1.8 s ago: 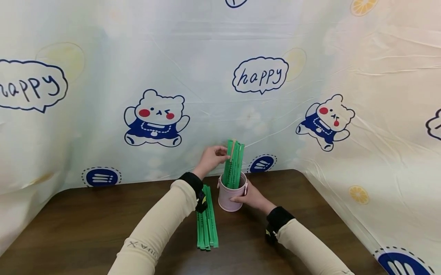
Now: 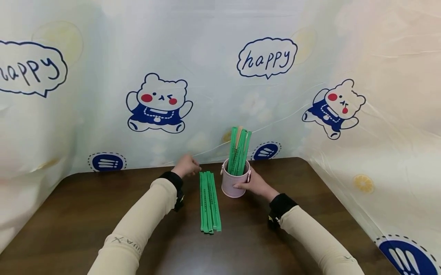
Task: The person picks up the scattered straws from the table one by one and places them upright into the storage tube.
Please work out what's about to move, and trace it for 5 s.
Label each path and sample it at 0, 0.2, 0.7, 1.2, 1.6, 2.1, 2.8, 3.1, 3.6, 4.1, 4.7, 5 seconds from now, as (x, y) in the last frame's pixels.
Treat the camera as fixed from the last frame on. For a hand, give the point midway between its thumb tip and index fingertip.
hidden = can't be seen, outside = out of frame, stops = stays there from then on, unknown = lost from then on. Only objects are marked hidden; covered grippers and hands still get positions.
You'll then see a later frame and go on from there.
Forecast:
green wrapped straw: (202, 202) (202, 202) (202, 202) (202, 202) (198, 202) (196, 202) (191, 195) (199, 154) (230, 138) (233, 153) (233, 153) hidden
left hand: (193, 171) (191, 180) (191, 184) (191, 184) (191, 182) (191, 181) (189, 173) (194, 132) (221, 114) (232, 140) (231, 145) (217, 145)

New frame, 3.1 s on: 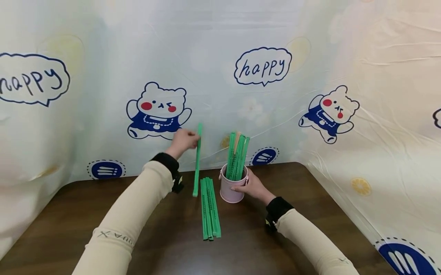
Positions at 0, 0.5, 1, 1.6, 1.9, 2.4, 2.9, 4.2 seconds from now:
green wrapped straw: (198, 160) (228, 143) (232, 158) (232, 158) hidden hidden hidden hidden
green wrapped straw: hidden hidden hidden hidden (204, 209) (204, 209) (205, 208) (190, 195)
left hand: (193, 138) (219, 120) (230, 145) (229, 150) (216, 150) (193, 189) (194, 188) (190, 169)

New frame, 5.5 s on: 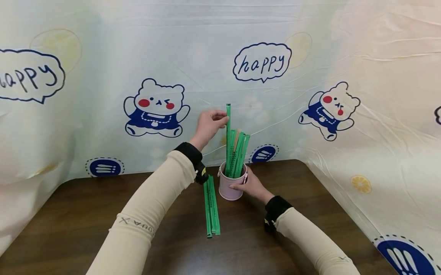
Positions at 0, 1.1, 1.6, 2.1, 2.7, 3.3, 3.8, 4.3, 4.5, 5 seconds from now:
green wrapped straw: (229, 141) (231, 156) (230, 156) hidden hidden hidden hidden hidden hidden hidden
green wrapped straw: hidden hidden hidden (207, 206) (207, 206) (206, 206) (197, 204) (197, 204) (195, 205) (203, 166)
left hand: (222, 117) (227, 145) (224, 150) (200, 169) (196, 186) (197, 186) (196, 184) (196, 183) (196, 183) (200, 144)

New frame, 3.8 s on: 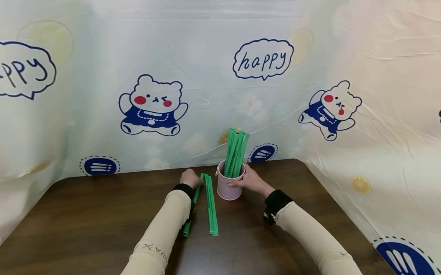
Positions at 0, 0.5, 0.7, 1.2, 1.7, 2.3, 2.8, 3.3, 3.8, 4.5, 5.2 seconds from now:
green wrapped straw: (194, 205) (195, 205) (192, 205) (201, 165) (223, 131) (227, 154) hidden hidden hidden hidden hidden
green wrapped straw: hidden hidden hidden hidden hidden hidden (209, 203) (209, 203) (210, 202) (204, 203) (189, 200)
left hand: (194, 184) (193, 183) (194, 183) (198, 143) (217, 111) (222, 141) (203, 156) (199, 183) (199, 182) (198, 183) (190, 178)

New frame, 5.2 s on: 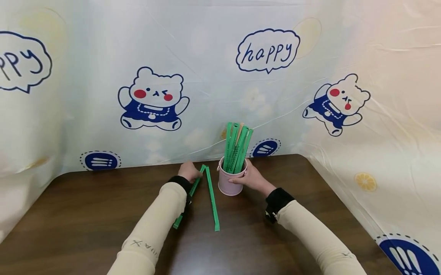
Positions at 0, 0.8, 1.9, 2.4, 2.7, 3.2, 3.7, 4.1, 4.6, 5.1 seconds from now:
green wrapped straw: (190, 196) hidden (229, 151) (227, 151) (227, 151) (227, 151) (227, 151) hidden hidden hidden
green wrapped straw: (212, 199) (212, 199) (212, 199) (212, 199) (212, 199) (209, 200) (202, 196) (210, 152) (225, 131) (233, 148)

